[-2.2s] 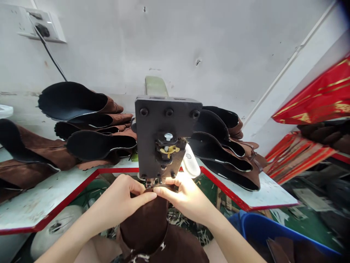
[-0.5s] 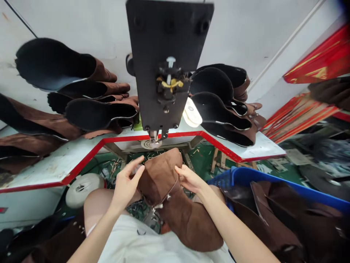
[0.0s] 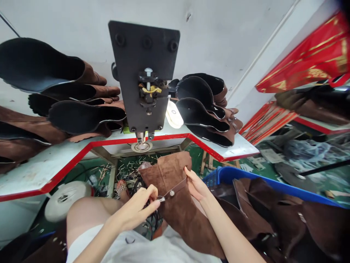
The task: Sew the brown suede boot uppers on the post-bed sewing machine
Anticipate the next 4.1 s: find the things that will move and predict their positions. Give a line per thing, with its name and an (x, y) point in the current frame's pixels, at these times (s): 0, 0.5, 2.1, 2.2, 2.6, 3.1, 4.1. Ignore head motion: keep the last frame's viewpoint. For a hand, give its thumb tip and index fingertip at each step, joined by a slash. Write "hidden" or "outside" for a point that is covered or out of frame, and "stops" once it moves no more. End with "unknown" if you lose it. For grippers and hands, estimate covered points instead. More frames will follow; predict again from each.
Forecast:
brown suede boot upper: (178, 199) (178, 198) (134, 191) (134, 191) (140, 191) (177, 210) (182, 197)
left hand: (157, 202)/(156, 203) (152, 184)/(154, 178) (142, 187)/(146, 184) (142, 187)/(146, 184) (143, 189)/(153, 191) (157, 198)/(158, 193) (179, 193)/(178, 192)
right hand: (184, 168)/(179, 168) (185, 165)/(181, 166) (149, 177)/(152, 165) (146, 183)/(149, 168) (151, 198)/(157, 193) (214, 177)/(212, 184) (183, 219)/(188, 197)

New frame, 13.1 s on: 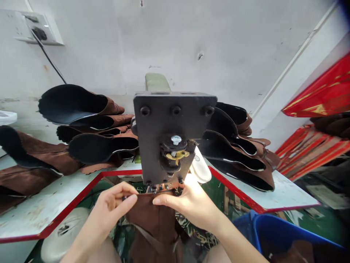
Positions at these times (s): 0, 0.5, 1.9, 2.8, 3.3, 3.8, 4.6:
brown suede boot upper: (156, 230) (165, 234) (128, 240) (154, 240) (160, 245) (166, 249) (163, 238)
left hand: (142, 197)/(138, 205) (152, 198)/(140, 219) (153, 206)/(140, 204) (150, 198)/(137, 216) unknown
right hand: (152, 201)/(154, 185) (183, 195)/(184, 194) (166, 204)/(171, 226) (167, 192)/(185, 206) unknown

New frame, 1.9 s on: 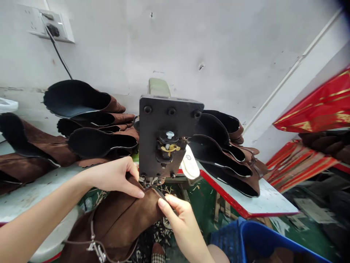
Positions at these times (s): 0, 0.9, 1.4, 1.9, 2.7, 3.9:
brown suede boot upper: (120, 226) (144, 229) (149, 233) (154, 237) (152, 227) (143, 229)
left hand: (145, 198)/(134, 196) (143, 192)/(130, 207) unknown
right hand: (158, 198)/(161, 219) (160, 187)/(175, 200) unknown

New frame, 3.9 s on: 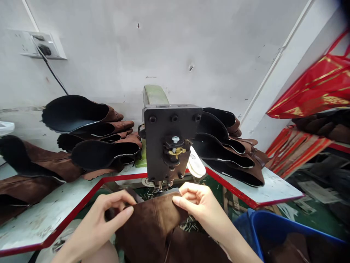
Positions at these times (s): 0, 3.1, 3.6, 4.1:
brown suede boot upper: (159, 234) outside outside outside
right hand: (170, 197)/(181, 204) (157, 255)/outside (176, 222)/(176, 231) (199, 230)/(189, 215)

